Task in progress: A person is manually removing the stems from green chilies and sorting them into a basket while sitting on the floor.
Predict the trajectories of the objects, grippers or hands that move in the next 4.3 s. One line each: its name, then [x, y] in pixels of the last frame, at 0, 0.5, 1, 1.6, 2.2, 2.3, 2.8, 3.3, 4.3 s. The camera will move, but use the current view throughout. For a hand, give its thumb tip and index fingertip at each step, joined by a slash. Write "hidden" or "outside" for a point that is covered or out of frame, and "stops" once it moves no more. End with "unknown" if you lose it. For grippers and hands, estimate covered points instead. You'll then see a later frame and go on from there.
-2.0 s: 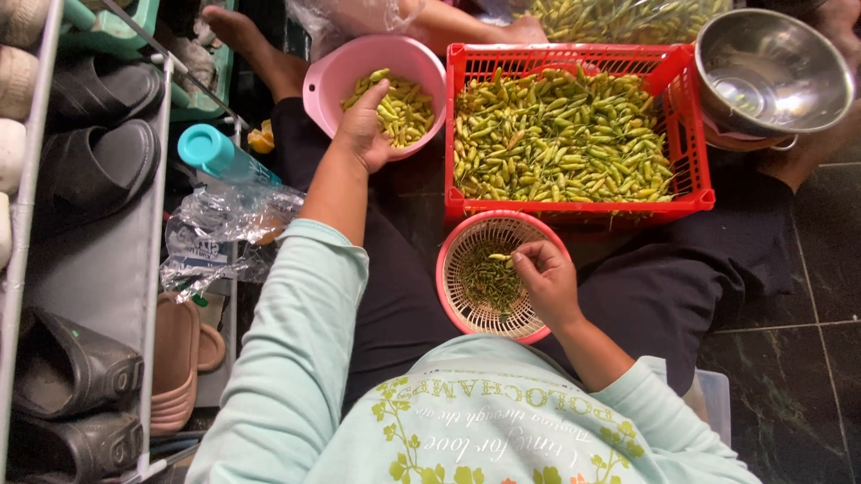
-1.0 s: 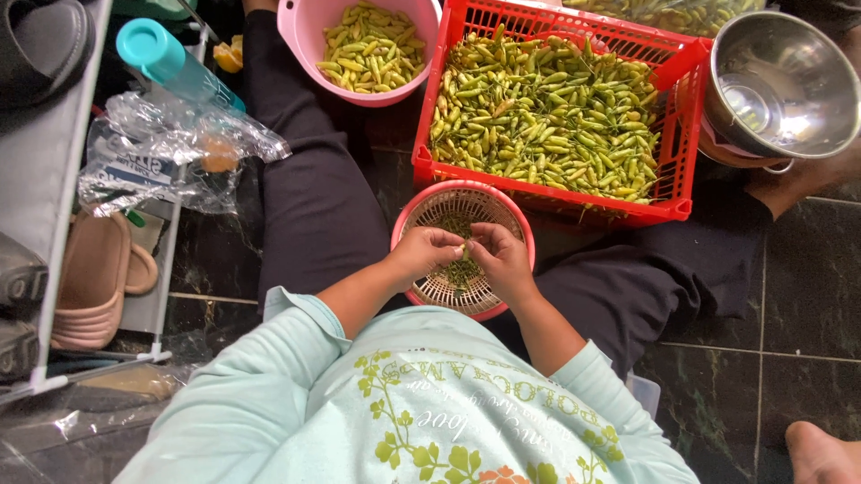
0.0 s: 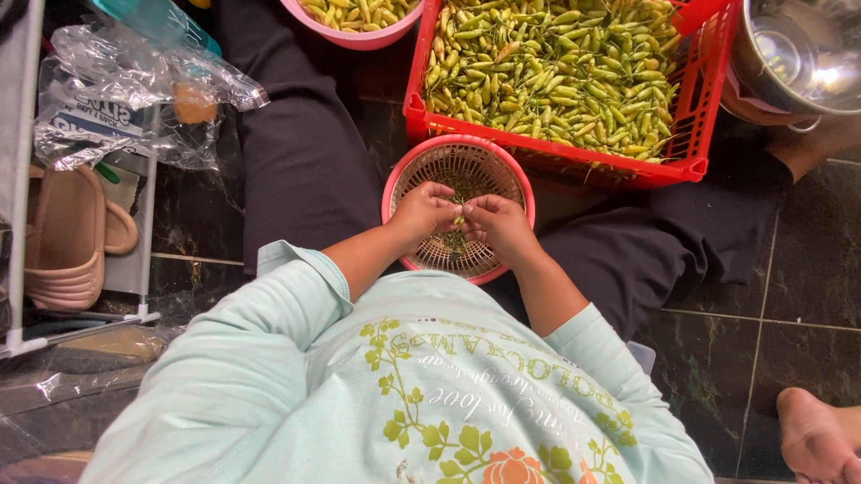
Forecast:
small green chili: [459, 219] [463, 215] [469, 212] [457, 191] [451, 186] [461, 186] [481, 202] [485, 185] hidden
left hand: [458, 210]/[447, 193] [461, 218]/[457, 211] [466, 214]/[464, 209] [458, 195]/[457, 184] [461, 163]/[467, 177] [474, 163]/[480, 176] [495, 182]/[505, 191] [491, 162]/[510, 169] [495, 199]/[502, 188]
right hand: [465, 208]/[467, 207] [467, 209]/[469, 211] [475, 202]/[475, 203] [480, 203]/[478, 197] [554, 148]/[554, 137] [590, 112]/[589, 100] [607, 62]/[623, 40] [607, 78]/[613, 66] [509, 186]/[505, 197]

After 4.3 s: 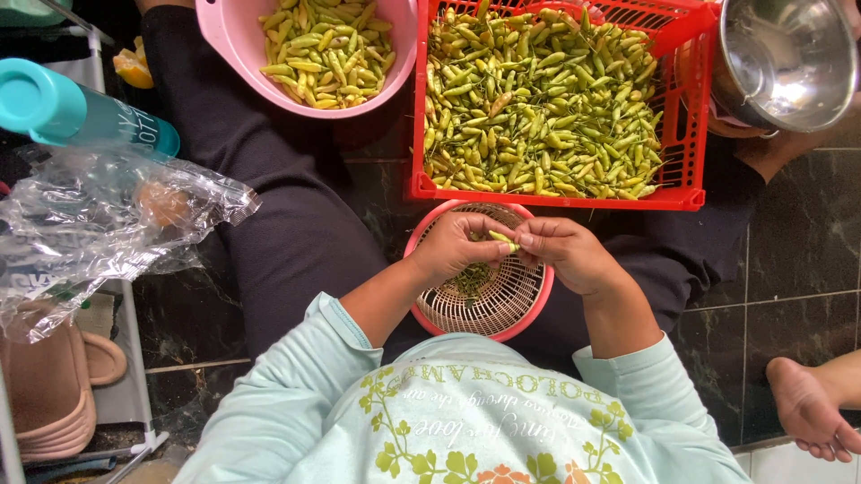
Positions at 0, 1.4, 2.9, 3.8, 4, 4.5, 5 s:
small green chili: [502, 239] [470, 236] hidden hidden hidden hidden hidden
left hand: [507, 252]/[510, 234] [476, 212]/[485, 229] [500, 243]/[494, 234] [482, 221]/[489, 217] [483, 223]/[490, 216] [502, 254]/[498, 240] [340, 28]/outside
right hand: [520, 235]/[516, 246] [509, 105]/[513, 82] [504, 232]/[501, 233] [538, 121]/[544, 125] [531, 124]/[535, 122] [513, 227]/[509, 236] [492, 258]/[482, 245]

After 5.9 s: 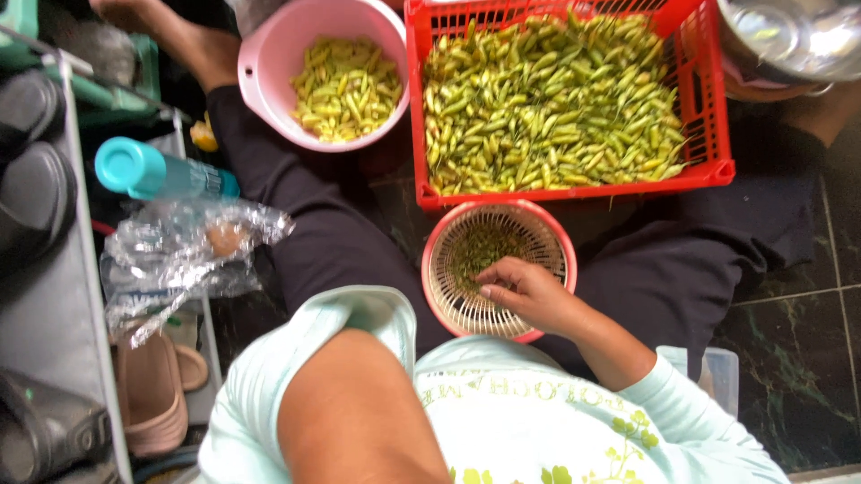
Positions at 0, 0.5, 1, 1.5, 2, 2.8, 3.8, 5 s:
small green chili: hidden hidden hidden hidden hidden [503, 272] [482, 271] hidden
left hand: [288, 76]/[232, 32] [225, 36]/outside outside [252, 13]/outside [538, 335]/[553, 312] [508, 278]/[506, 270] [484, 251]/[503, 252] [512, 259]/[513, 255]
right hand: [484, 292]/[481, 285] [486, 299]/[482, 292] [489, 298]/[484, 289] [503, 280]/[498, 268] [594, 144]/[571, 124] [506, 272]/[504, 268] [538, 156]/[541, 153] [517, 274]/[519, 275]

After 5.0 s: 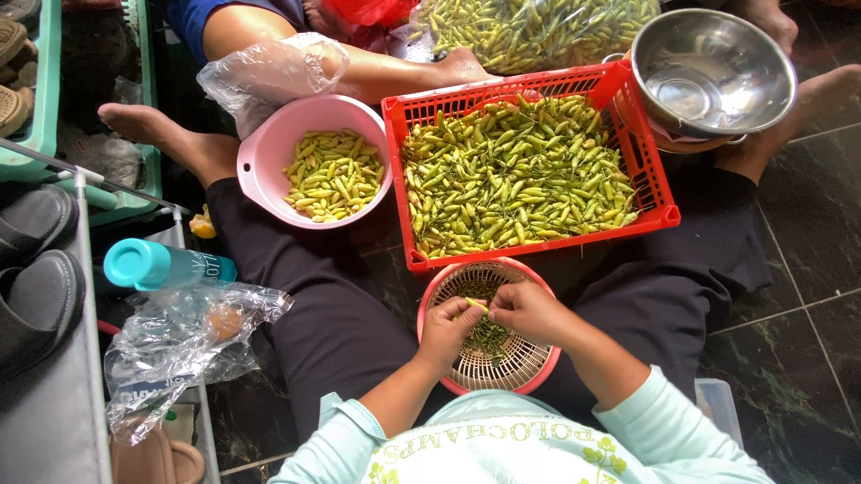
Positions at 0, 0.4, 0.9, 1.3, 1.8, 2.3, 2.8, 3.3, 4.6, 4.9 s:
small green chili: [476, 305] [461, 319] [459, 307] [462, 315] hidden hidden hidden hidden hidden hidden
small green chili: hidden hidden hidden [486, 309] [480, 303] [464, 316] [455, 301] [456, 319] hidden hidden
left hand: [485, 306]/[486, 303] [465, 301]/[472, 300] [478, 304]/[482, 299] [491, 320]/[483, 307] [477, 304]/[481, 299] [467, 299]/[472, 293] [475, 298]/[474, 288] [459, 283]/[465, 292] [479, 304]/[475, 301] [476, 301]/[472, 304]
right hand: [492, 320]/[495, 321] [509, 260]/[514, 267] [507, 215]/[516, 212] [491, 302]/[496, 307] [511, 304]/[511, 307] [510, 202]/[517, 206] [496, 218]/[496, 215] [478, 316]/[479, 319] [482, 318]/[489, 322] [487, 310]/[490, 317]

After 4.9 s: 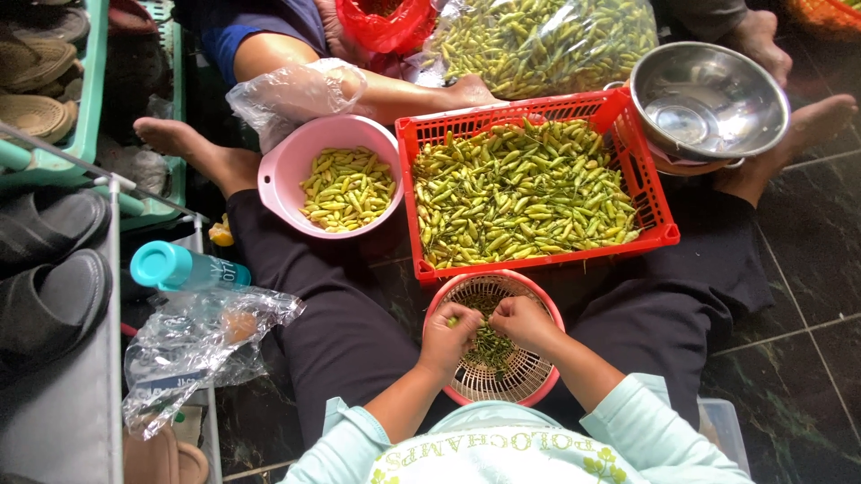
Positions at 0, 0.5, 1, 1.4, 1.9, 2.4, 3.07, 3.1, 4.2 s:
handful of green chilies: hidden hidden hidden hidden hidden [499, 188] [439, 284] [442, 294] [460, 323]
left hand: [480, 313]/[476, 315] [322, 163]/[300, 180] [467, 192]/[455, 181] [509, 161]/[494, 136] [512, 171]/[498, 150] [517, 196]/[506, 180] [440, 256]/[440, 256] [442, 266]/[442, 266] [484, 330]/[476, 323]
right hand: [490, 324]/[494, 332] [487, 326]/[487, 332] [497, 332]/[495, 330] [510, 348]/[509, 340] [517, 351]/[512, 338] [519, 350]/[516, 338] [519, 319]/[516, 309] [519, 315]/[515, 305] [476, 320]/[474, 312]

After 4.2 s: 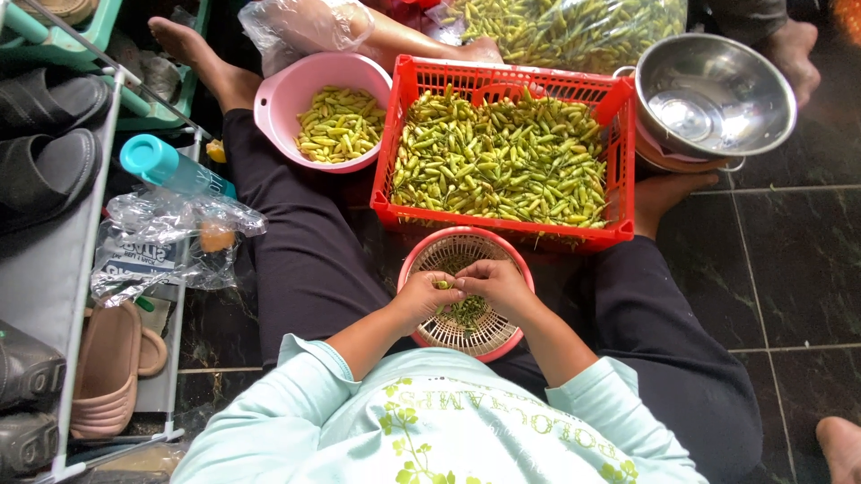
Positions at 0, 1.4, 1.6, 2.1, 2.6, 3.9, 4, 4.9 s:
handful of green chilies: [443, 285] [447, 292] [447, 296] [444, 283] [439, 293] [444, 292] [445, 293] [443, 308]
left hand: [465, 296]/[459, 288] [464, 303]/[459, 296] [455, 297]/[458, 289] [466, 289]/[459, 279] [444, 278]/[459, 267] [466, 294]/[462, 290] [465, 297]/[464, 291] [424, 245]/[470, 285]
right hand: [459, 284]/[459, 277] [458, 287]/[459, 286] [478, 265]/[478, 263] [468, 277]/[468, 274] [477, 276]/[470, 267] [469, 278]/[468, 284] [474, 274]/[473, 280] [456, 305]/[455, 300]

